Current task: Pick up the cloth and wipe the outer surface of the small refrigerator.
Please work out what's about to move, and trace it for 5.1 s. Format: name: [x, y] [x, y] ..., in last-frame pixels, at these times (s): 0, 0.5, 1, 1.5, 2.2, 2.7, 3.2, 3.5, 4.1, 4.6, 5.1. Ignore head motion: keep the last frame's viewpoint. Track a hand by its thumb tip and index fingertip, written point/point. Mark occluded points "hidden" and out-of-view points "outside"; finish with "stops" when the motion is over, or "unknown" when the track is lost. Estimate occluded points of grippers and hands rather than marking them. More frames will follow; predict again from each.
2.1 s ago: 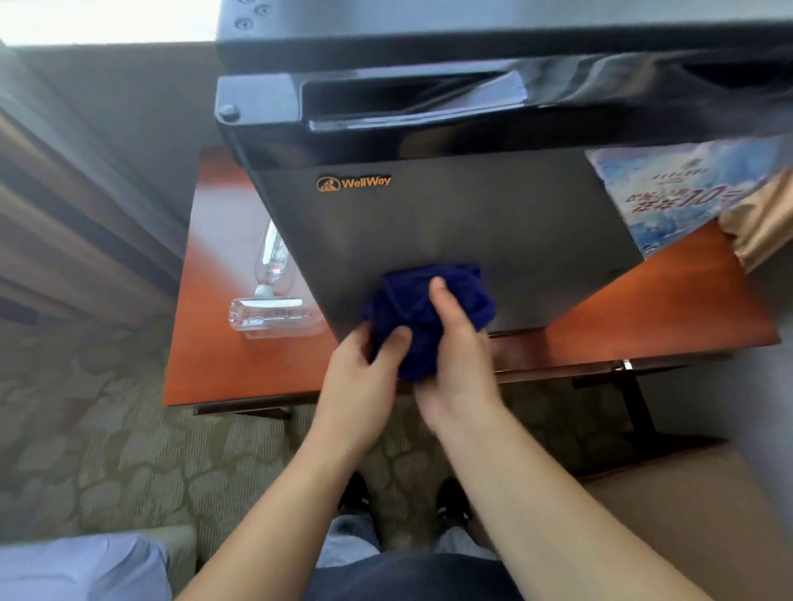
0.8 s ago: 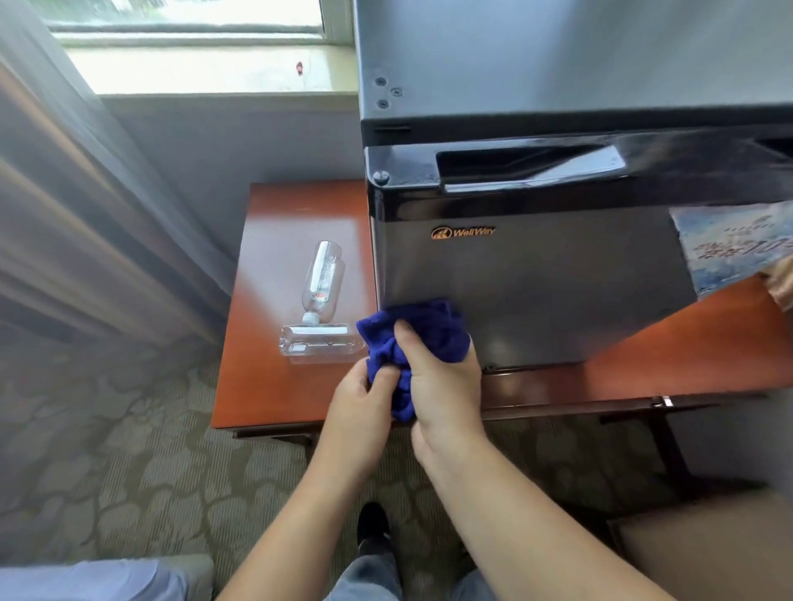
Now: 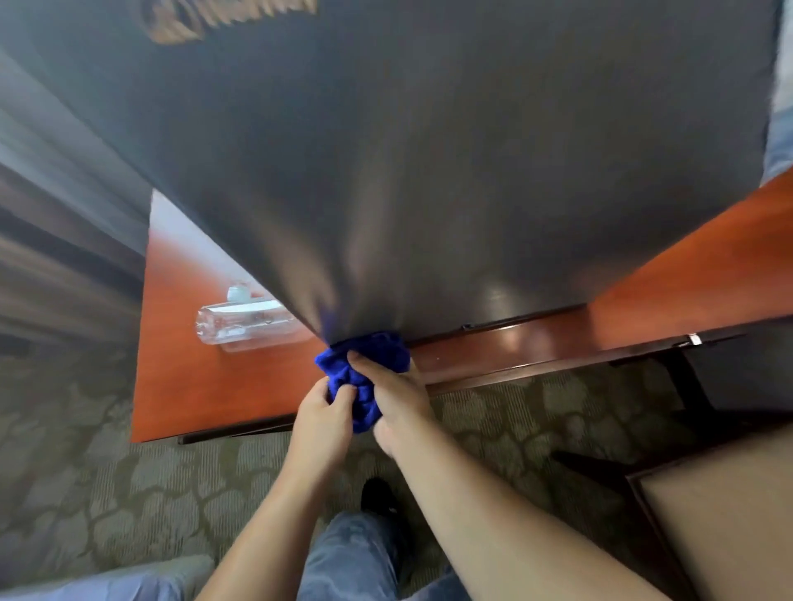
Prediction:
blue cloth: [363, 372] [582, 315] [419, 353] [437, 344] [438, 329] [448, 315] [761, 229] [636, 233] [442, 214] outside outside
left hand: [347, 391]/[360, 398] [578, 325]/[569, 327] [399, 371]/[410, 365] [441, 357]/[445, 347] [409, 355]/[419, 329] [422, 334]/[415, 312] [728, 251]/[671, 230] [582, 267]/[538, 245] [380, 235]/[352, 200] outside outside
right hand: [345, 356]/[363, 348] [579, 304]/[583, 293] [409, 342]/[410, 337] [449, 325]/[447, 318] [428, 307]/[426, 303] [453, 285]/[446, 282] [777, 182]/[742, 185] [638, 187]/[620, 185] [436, 106]/[403, 153] outside unknown

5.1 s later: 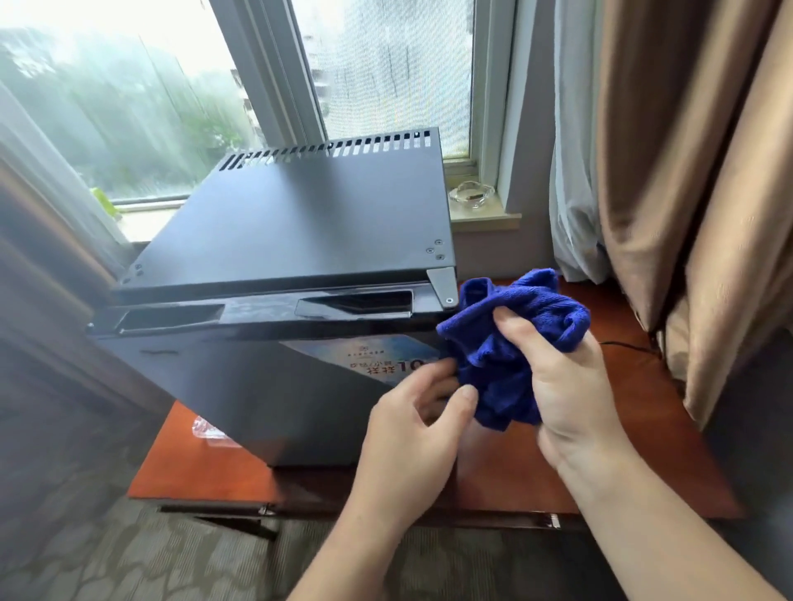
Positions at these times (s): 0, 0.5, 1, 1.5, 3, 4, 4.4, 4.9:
blue cloth: [511, 341] [453, 264] [486, 327] [480, 262] [466, 199] [456, 174] [476, 223] [469, 221]
left hand: [462, 389]/[465, 361] [379, 300]/[394, 307] [414, 244]/[429, 257] [448, 175]/[467, 179] [454, 182]/[461, 190] [470, 170]/[464, 184] [470, 170]/[465, 187] [459, 171]/[461, 187]
right hand: [498, 309]/[503, 301] [421, 266]/[447, 236] [459, 303]/[462, 303] [465, 264]/[473, 246] [457, 203]/[458, 191] [448, 168]/[448, 165] [457, 235]/[464, 219] [454, 228]/[459, 214]

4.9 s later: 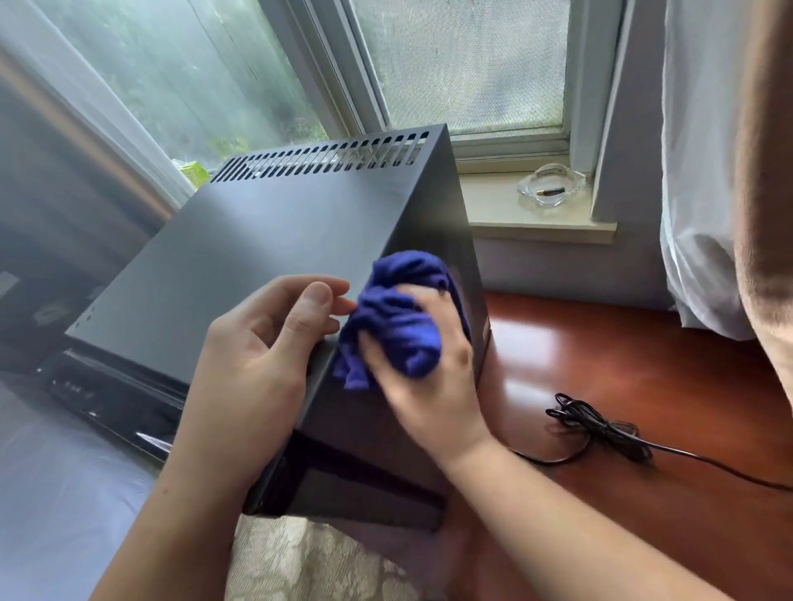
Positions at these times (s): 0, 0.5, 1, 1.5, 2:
blue cloth: [399, 316] [457, 194] [424, 255] [468, 181] [444, 401]
right hand: [365, 331]/[387, 303] [432, 187]/[449, 182] [395, 262]/[413, 238] [444, 177]/[456, 179] [425, 403]/[443, 385]

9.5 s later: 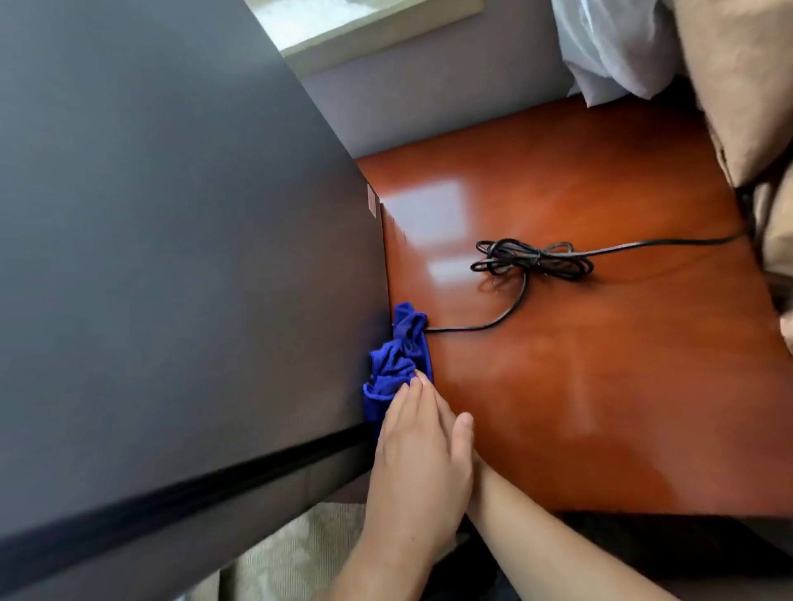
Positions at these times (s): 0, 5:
blue cloth: [396, 359] [322, 79]
left hand: [471, 414]/[424, 363] [374, 95]/[349, 71]

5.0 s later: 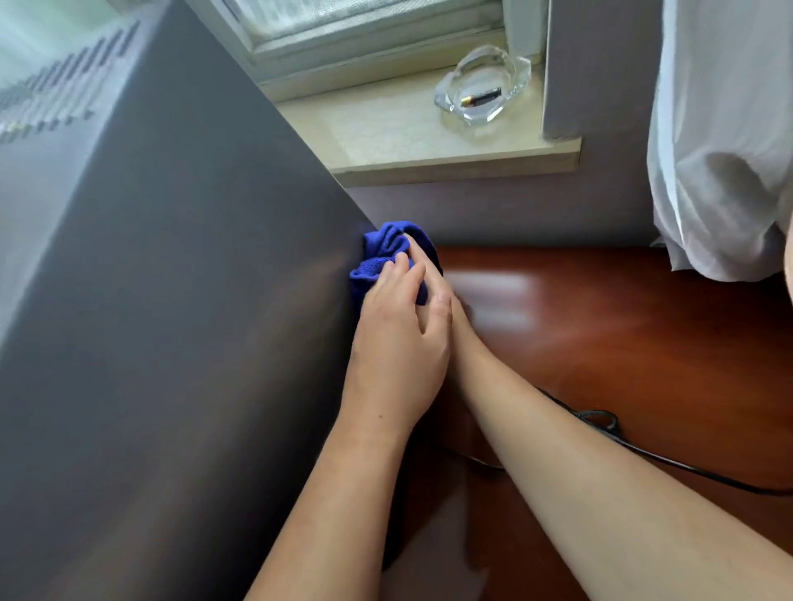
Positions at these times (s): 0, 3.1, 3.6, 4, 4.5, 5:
blue cloth: [392, 258] outside hidden outside outside outside
left hand: [436, 287]/[419, 248] outside unknown

